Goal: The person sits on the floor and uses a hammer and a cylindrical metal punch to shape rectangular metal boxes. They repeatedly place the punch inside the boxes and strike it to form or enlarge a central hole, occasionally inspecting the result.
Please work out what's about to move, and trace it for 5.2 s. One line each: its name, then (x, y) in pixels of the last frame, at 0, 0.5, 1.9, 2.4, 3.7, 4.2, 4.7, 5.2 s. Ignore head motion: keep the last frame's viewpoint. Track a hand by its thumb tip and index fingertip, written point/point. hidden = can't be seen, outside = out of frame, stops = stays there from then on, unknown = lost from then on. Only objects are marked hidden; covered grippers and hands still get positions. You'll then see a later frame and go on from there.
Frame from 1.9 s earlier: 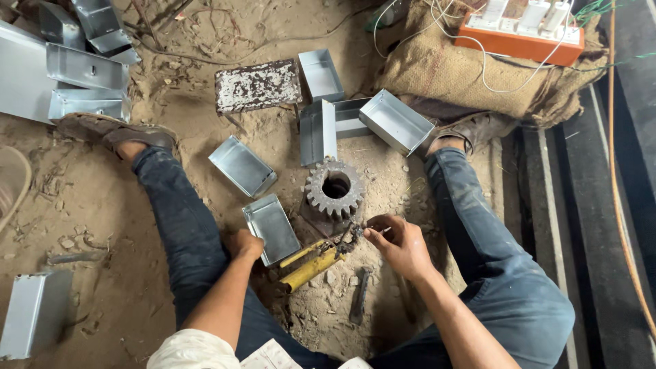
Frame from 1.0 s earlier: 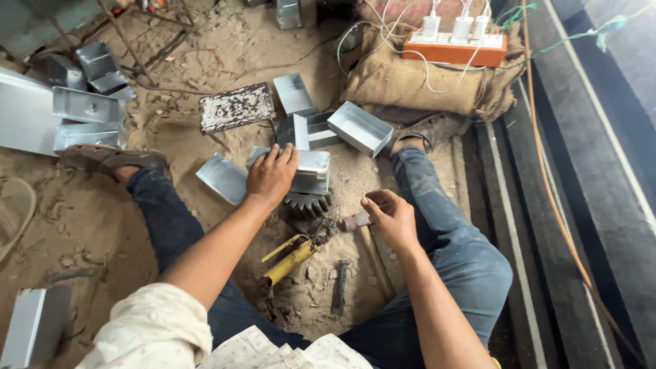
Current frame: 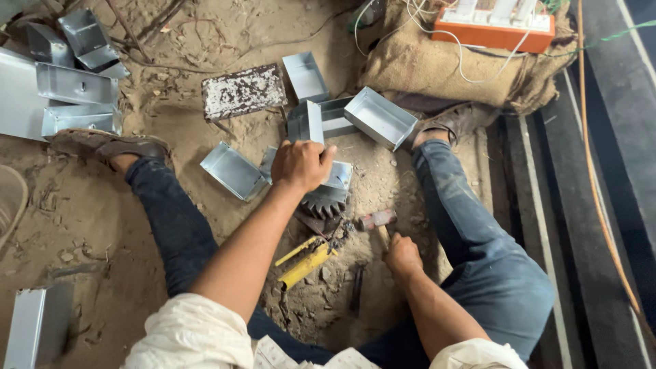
hammer with wooden handle: (388, 248) (393, 239) (379, 201) (376, 206) (378, 201) (380, 195) (383, 195) (385, 198)
right hand: (385, 254)/(394, 247) (382, 239)/(398, 237) (370, 200)/(369, 214) (369, 197)/(369, 212) (365, 194)/(368, 210) (367, 188)/(373, 207) (368, 190)/(371, 206) (371, 198)/(376, 213)

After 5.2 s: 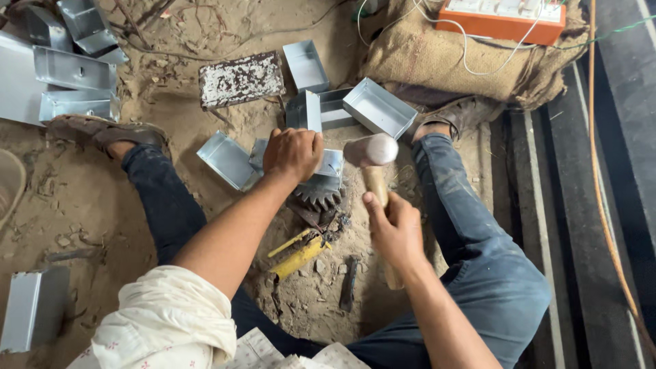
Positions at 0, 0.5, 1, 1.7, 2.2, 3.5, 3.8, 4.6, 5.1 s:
rectangular sheet-metal box: (299, 165) (299, 170) (299, 169) (295, 177) (335, 227) (304, 171) (300, 175) (305, 174) (307, 180)
hammer with wooden handle: (379, 199) (387, 189) (373, 194) (395, 207) (397, 209) (401, 203) (398, 207) (377, 203) (383, 196)
left hand: (319, 136)/(314, 151) (319, 137)/(313, 152) (321, 140)/(314, 153) (294, 170)/(307, 152) (313, 201)/(323, 179) (322, 169)/(313, 155) (309, 178)/(312, 173) (321, 158)/(314, 160) (322, 163)/(318, 161)
right hand: (367, 198)/(372, 214) (370, 184)/(373, 201) (359, 188)/(366, 205) (378, 199)/(384, 213) (381, 200)/(386, 213) (383, 195)/(389, 207) (382, 196)/(388, 209) (360, 199)/(370, 213) (366, 193)/(371, 207)

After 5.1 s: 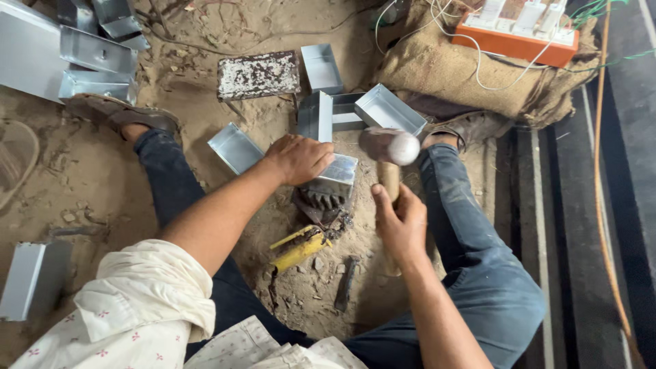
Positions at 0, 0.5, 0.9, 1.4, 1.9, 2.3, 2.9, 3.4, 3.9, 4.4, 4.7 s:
rectangular sheet-metal box: (316, 171) (314, 171) (313, 170) (306, 174) (333, 147) (325, 149) (326, 149) (326, 147) (328, 144) (332, 145) (325, 161)
hammer with wooden handle: (390, 192) (391, 191) (382, 184) (394, 204) (400, 195) (419, 198) (387, 195) (377, 198) (380, 197) (386, 230) (406, 227)
left hand: (332, 156)/(328, 154) (331, 155)/(324, 155) (329, 154)/(325, 152) (318, 186)/(321, 163) (348, 172)/(338, 176) (351, 176)/(335, 188) (352, 173)/(340, 177) (352, 175)/(340, 185) (353, 173)/(340, 186) (352, 176)/(339, 184) (344, 167)/(333, 185)
right hand: (373, 187)/(376, 202) (373, 185)/(377, 198) (368, 177)/(375, 195) (384, 190)/(385, 205) (392, 183)/(391, 204) (413, 193)/(403, 205) (371, 186)/(380, 203) (361, 196)/(377, 215) (362, 199)/(372, 214) (380, 219)/(376, 235) (400, 213)/(394, 230)

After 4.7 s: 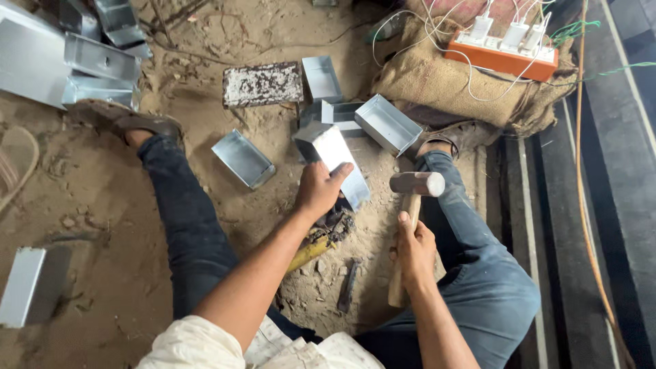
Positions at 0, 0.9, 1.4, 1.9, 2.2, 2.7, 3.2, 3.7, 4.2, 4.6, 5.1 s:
rectangular sheet-metal box: (331, 164) (308, 170) (310, 171) (311, 174) (313, 174) (312, 175) (304, 173) (306, 169) (312, 166) stops
hammer with wooden handle: (408, 225) (413, 210) (385, 194) (370, 202) (376, 196) (375, 198) (398, 208) (396, 207) (390, 204) (378, 206) (382, 198)
left hand: (349, 170)/(338, 187) (331, 151)/(315, 167) (332, 152)/(315, 167) (338, 156)/(318, 169) (338, 155)/(319, 166) (336, 157)/(316, 170) (283, 151)/(284, 150) (297, 168)/(307, 190) (330, 146)/(324, 153) stops
right hand: (402, 213)/(396, 229) (412, 211)/(399, 214) (378, 191)/(374, 206) (367, 194)/(368, 209) (367, 189)/(370, 208) (371, 191)/(370, 211) (393, 196)/(389, 216) (386, 199)/(385, 214) (385, 198)/(380, 207) (371, 197)/(371, 215) (375, 190)/(371, 206)

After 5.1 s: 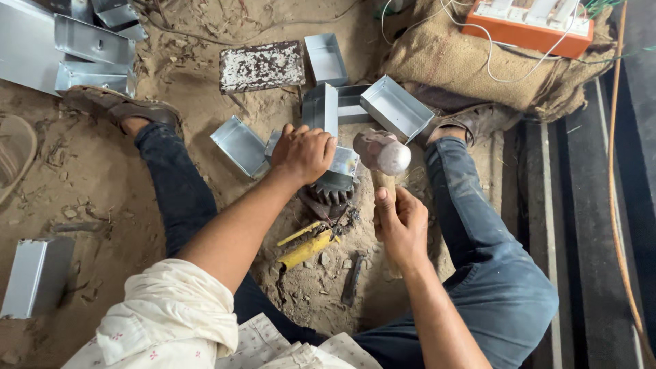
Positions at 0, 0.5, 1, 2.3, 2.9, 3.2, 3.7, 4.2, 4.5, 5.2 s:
hammer with wooden handle: (386, 200) (382, 204) (372, 205) (380, 198) (384, 207) (392, 205) (407, 204) (408, 205) (398, 212) (375, 216)
left hand: (333, 142)/(327, 148) (334, 142)/(329, 147) (336, 142)/(330, 148) (337, 144)/(328, 156) (336, 147)/(329, 154) (323, 175)/(342, 145) (318, 148)/(330, 142) (316, 181)/(321, 179) (317, 147)/(321, 150) (328, 146)/(321, 159)
right hand: (379, 192)/(375, 208) (375, 193)/(372, 213) (369, 195)/(366, 215) (380, 189)/(373, 208) (378, 195)/(373, 218) (390, 195)/(383, 217) (401, 192)/(396, 211) (392, 205)/(394, 212) (386, 206)/(384, 220) (372, 207)/(370, 226)

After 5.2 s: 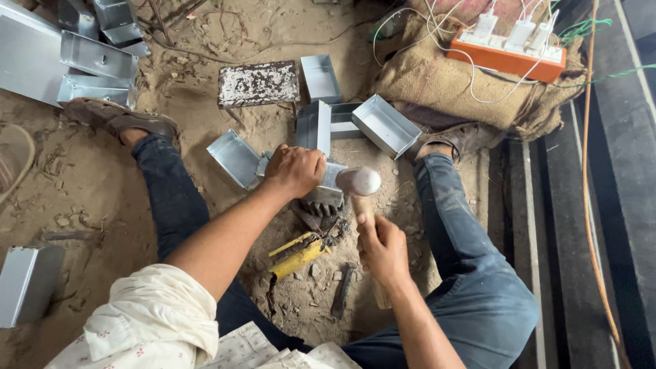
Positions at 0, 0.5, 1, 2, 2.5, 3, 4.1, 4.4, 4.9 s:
hammer with wooden handle: (367, 223) (373, 212) (373, 205) (375, 214) (371, 231) (365, 238) (399, 189) (379, 196) (380, 208)
right hand: (365, 214)/(363, 233) (369, 202)/(364, 223) (367, 198)/(362, 217) (357, 215)/(364, 227) (352, 228)/(362, 238) (347, 237)/(359, 246) (390, 180)/(386, 199) (365, 186)/(369, 207) (371, 199)/(372, 218)

